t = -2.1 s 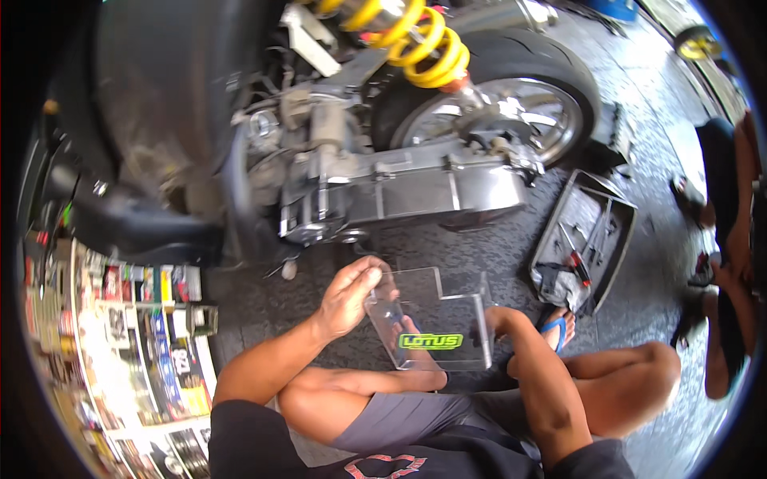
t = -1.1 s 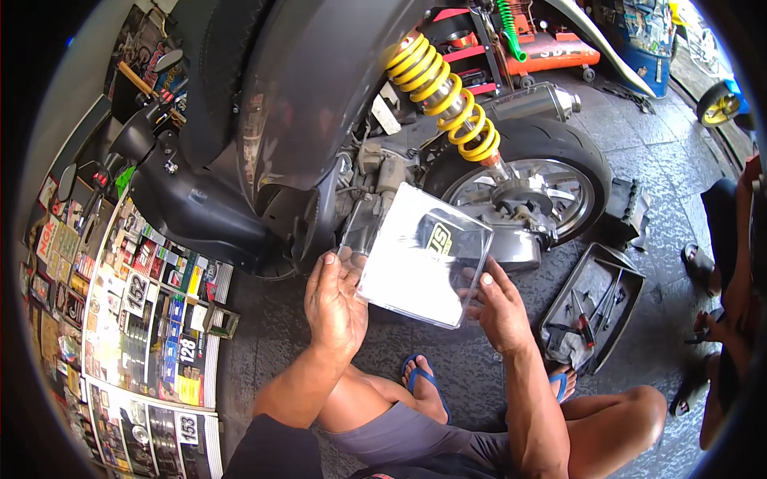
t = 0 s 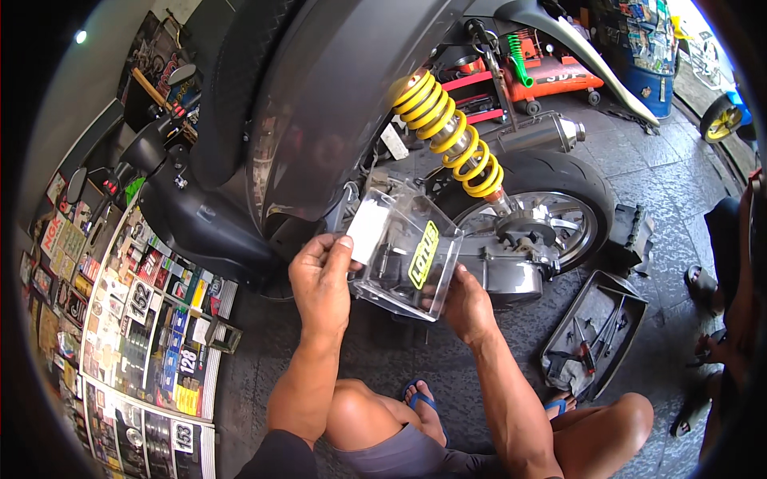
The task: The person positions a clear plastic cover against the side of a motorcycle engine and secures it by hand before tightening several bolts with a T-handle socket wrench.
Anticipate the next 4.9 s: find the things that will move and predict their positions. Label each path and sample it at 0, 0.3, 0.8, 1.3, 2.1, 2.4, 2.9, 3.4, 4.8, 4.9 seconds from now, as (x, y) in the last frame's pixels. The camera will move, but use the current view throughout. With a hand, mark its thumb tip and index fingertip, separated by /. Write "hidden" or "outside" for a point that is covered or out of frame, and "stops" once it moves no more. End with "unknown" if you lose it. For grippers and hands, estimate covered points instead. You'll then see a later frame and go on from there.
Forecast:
clear plastic cover with LOTUS sticker: (404, 251) (395, 242) (390, 233) (404, 218) (398, 189) (400, 185) (402, 168) (397, 171) (400, 180) (402, 180)
left hand: (345, 236)/(353, 238) (332, 222)/(338, 226) (333, 217)/(336, 218) (378, 207)/(384, 208) (397, 207)/(389, 197) (400, 200)/(392, 192) (402, 179)/(394, 172) (396, 167)/(387, 159) (375, 182)/(379, 177) (376, 185)/(380, 178)
right hand: (456, 265)/(439, 258) (447, 263)/(440, 250) (440, 256)/(436, 244) (441, 244)/(430, 234) (436, 207)/(430, 199) (434, 221)/(433, 211) (415, 224)/(428, 197) (418, 218)/(426, 200) stops

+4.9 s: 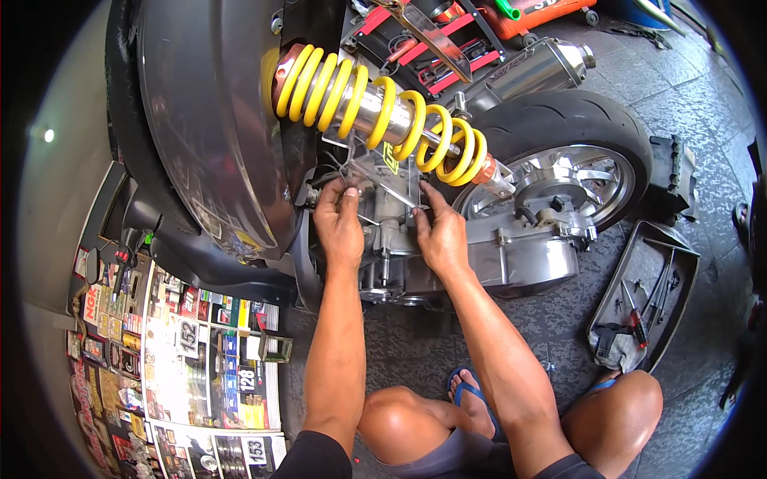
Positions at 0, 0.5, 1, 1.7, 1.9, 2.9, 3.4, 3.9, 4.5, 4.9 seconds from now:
clear plastic cover with LOTUS sticker: (383, 170) (386, 175) (381, 175) (383, 179) (384, 175) (382, 177) (383, 175) (387, 179) (385, 230) (418, 297)
left hand: (353, 185)/(356, 176) (357, 188)/(358, 178) (351, 190)/(353, 184) (350, 193)/(352, 185) (359, 191)/(356, 183) (355, 191)/(353, 182) (357, 191)/(354, 183) (359, 203)/(358, 196) (375, 298)/(374, 291) (386, 352)/(389, 349)
right hand: (420, 207)/(424, 180) (420, 208)/(426, 180) (417, 217)/(424, 184) (418, 215)/(424, 184) (420, 213)/(426, 184) (420, 214)/(427, 185) (423, 214)/(427, 184) (430, 209)/(434, 187) (438, 207)/(422, 222) (483, 220)/(420, 242)

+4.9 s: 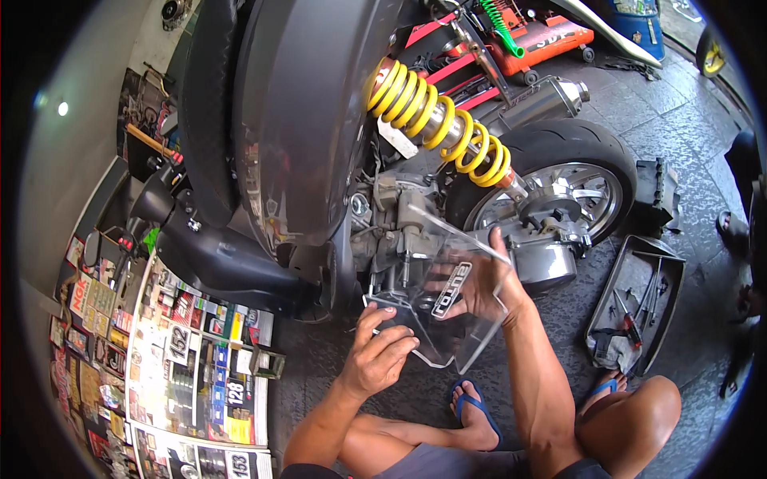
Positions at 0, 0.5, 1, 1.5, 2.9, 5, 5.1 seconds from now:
clear plastic cover with LOTUS sticker: (441, 291) (458, 306) (462, 291) (444, 299) (421, 234) (396, 189) (396, 189)
left hand: (409, 343)/(413, 339) (409, 346)/(415, 341) (426, 337)/(428, 325) (418, 342)/(423, 334) (406, 288)/(406, 275) (380, 234)/(379, 226) (380, 234)/(378, 227)
right hand: (498, 224)/(440, 246) (515, 256)/(456, 266) (511, 292)/(455, 271) (492, 312)/(461, 269) (491, 246)/(489, 245) (426, 236)/(433, 201) (426, 236)/(433, 202)

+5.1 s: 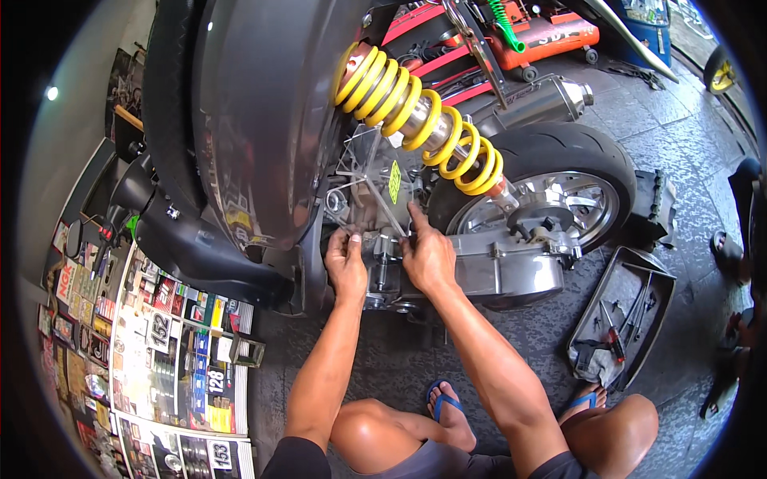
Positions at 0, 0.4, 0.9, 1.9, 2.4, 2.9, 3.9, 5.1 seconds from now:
clear plastic cover with LOTUS sticker: (376, 186) (374, 191) (367, 195) (371, 193) (376, 191) (376, 192) (368, 208) (364, 197)
right hand: (406, 237)/(415, 201) (407, 240)/(417, 207) (412, 239)/(414, 208) (412, 242)/(416, 225) (418, 244)/(415, 223) (413, 246)/(414, 222) (404, 248)/(410, 219) (408, 245)/(411, 213)

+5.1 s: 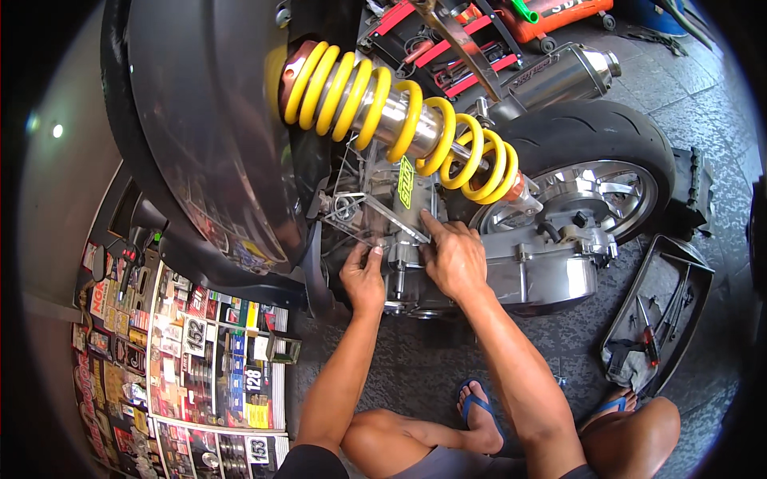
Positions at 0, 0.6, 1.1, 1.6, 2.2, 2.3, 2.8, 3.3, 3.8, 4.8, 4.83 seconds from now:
clear plastic cover with LOTUS sticker: (379, 198) (374, 199) (371, 196) (368, 194) (371, 198) (370, 197) (370, 195) (379, 199) (390, 193) (402, 190) (402, 192)
right hand: (429, 246)/(430, 212) (430, 240)/(422, 208) (425, 240)/(418, 212) (423, 242)/(408, 211) (424, 242)/(411, 214) (424, 242)/(412, 215) (424, 242)/(413, 214) (430, 242)/(430, 210) (425, 243)/(433, 215) (395, 292)/(393, 267) (395, 295)/(393, 273)

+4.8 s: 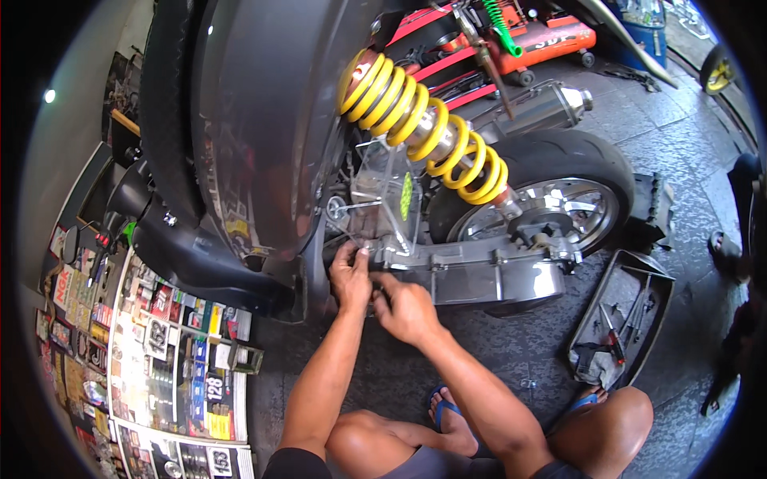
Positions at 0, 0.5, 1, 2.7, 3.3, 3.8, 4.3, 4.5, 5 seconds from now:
clear plastic cover with LOTUS sticker: (385, 201) (377, 203) (371, 198) (328, 229) (379, 194) (397, 191) (375, 207) (374, 210) (358, 211)
left hand: (362, 246)/(360, 240) (364, 245)/(362, 237) (355, 239)/(353, 230) (374, 233)/(372, 223) (363, 235)/(361, 226) (373, 237)/(367, 230) (362, 246)/(361, 240) (358, 246)/(357, 239) (350, 252)/(348, 242)
right hand: (378, 295)/(376, 274) (404, 361)/(405, 356) (443, 396)/(450, 395) (486, 381)/(486, 386) (471, 381)/(472, 379) (477, 391)/(481, 386) (449, 394)/(453, 395) (438, 395)/(443, 395) (418, 399)/(422, 402)

